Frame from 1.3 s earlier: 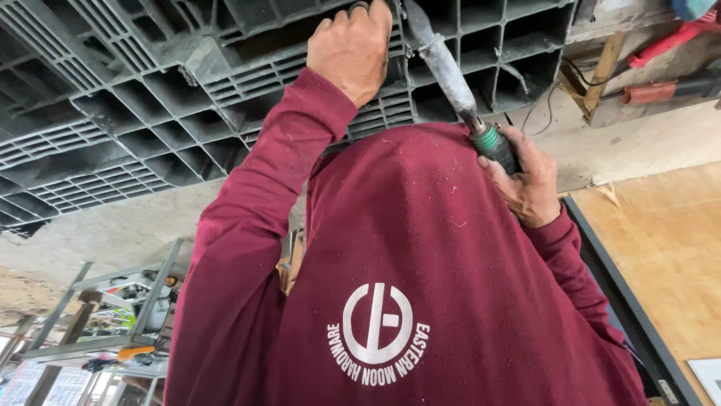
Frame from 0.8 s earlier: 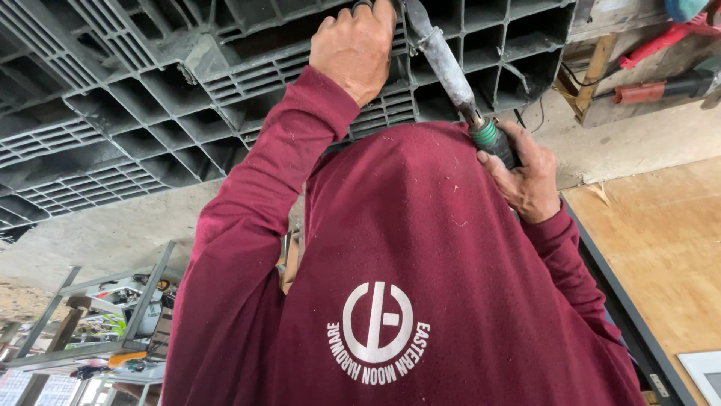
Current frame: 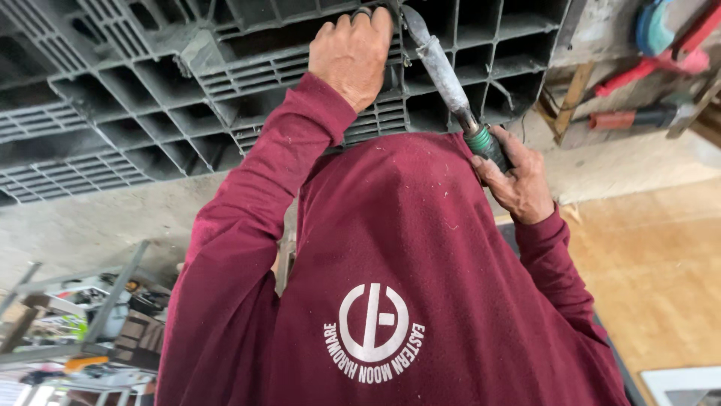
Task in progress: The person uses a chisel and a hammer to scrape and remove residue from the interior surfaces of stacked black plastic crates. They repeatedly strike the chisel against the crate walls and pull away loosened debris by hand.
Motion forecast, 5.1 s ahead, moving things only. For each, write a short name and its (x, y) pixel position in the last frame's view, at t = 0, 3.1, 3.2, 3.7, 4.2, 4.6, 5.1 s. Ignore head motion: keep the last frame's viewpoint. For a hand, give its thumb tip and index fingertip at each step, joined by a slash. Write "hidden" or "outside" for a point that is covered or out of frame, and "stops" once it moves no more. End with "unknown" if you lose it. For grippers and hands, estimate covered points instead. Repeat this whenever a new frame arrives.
green-handled hot knife tool: (457, 101) (490, 52) (482, 54) (474, 56) (475, 59) (489, 50) (493, 46)
left hand: (366, 44)/(372, 33) outside outside outside outside outside outside
right hand: (476, 158)/(490, 130) (506, 110)/(524, 89) (496, 113)/(512, 92) (485, 112)/(490, 94) (493, 112)/(500, 103) (512, 101)/(517, 97) (514, 97)/(528, 91)

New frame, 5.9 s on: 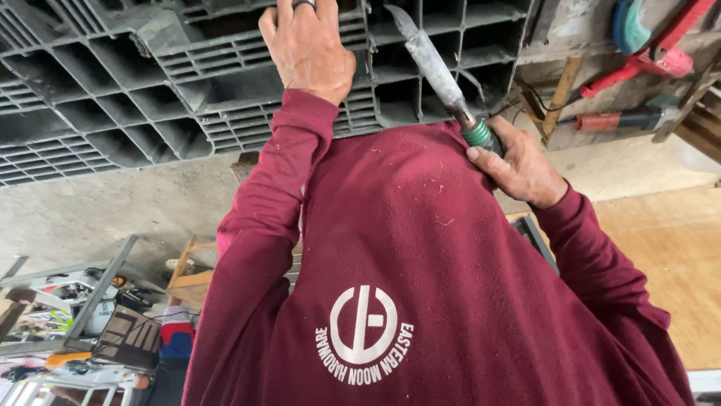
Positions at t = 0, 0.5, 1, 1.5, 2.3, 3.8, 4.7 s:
green-handled hot knife tool: (453, 99) (435, 101) (449, 92) (454, 92) (464, 37) (426, 30) (433, 18)
left hand: (329, 38)/(328, 1) (326, 34)/outside (329, 40)/(331, 15) (336, 34)/(336, 2) outside/(298, 5) outside/(279, 2) outside
right hand: (473, 155)/(480, 145) (453, 153)/(469, 133) (470, 135)/(496, 115) (482, 151)/(484, 135) (511, 96)/(526, 61) (471, 95)/(482, 50) (485, 71)/(494, 24)

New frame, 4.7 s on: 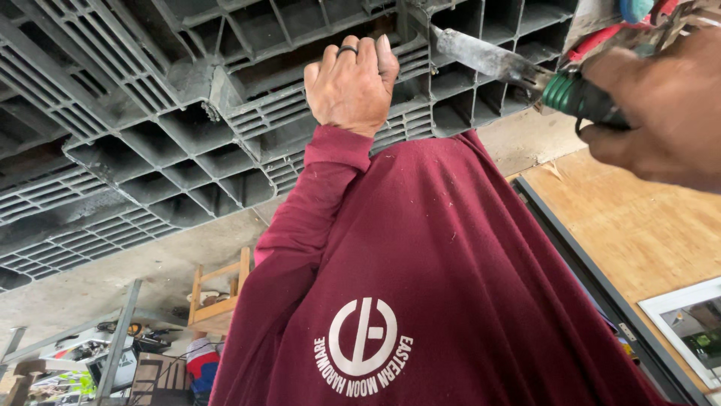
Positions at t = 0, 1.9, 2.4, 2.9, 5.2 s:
green-handled hot knife tool: (534, 80) (561, 3) (579, 28) (517, 85) (517, 30)
left hand: (383, 36)/(368, 58) outside unknown
right hand: (592, 132)/(605, 90) (595, 53)/outside (621, 95)/(630, 52) (573, 139)/(566, 73) (581, 75)/(560, 6)

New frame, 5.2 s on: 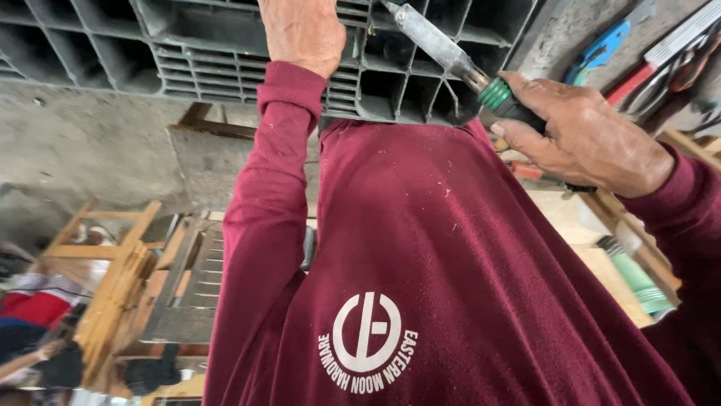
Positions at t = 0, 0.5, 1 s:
green-handled hot knife tool: (473, 77) (477, 68) (487, 64)
right hand: (503, 134)/(506, 76) (513, 126)/(510, 72) (522, 113)/(516, 66)

